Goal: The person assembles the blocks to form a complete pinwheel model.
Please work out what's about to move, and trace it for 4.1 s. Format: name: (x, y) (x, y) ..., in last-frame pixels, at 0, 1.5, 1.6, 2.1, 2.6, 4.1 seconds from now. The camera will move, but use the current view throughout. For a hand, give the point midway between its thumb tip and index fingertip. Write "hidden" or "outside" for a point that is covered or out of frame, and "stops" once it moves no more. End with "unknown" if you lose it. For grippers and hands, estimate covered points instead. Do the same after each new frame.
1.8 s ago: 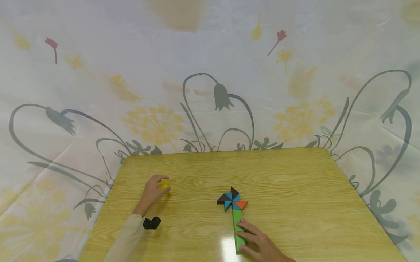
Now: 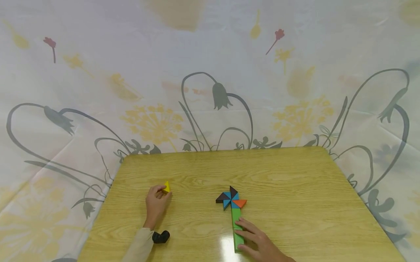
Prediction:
yellow triangular block: (167, 188) (196, 197) (197, 197) (208, 200) (220, 206) (228, 209)
left hand: (172, 189) (199, 199) (200, 199) (211, 203) (223, 209) (232, 211)

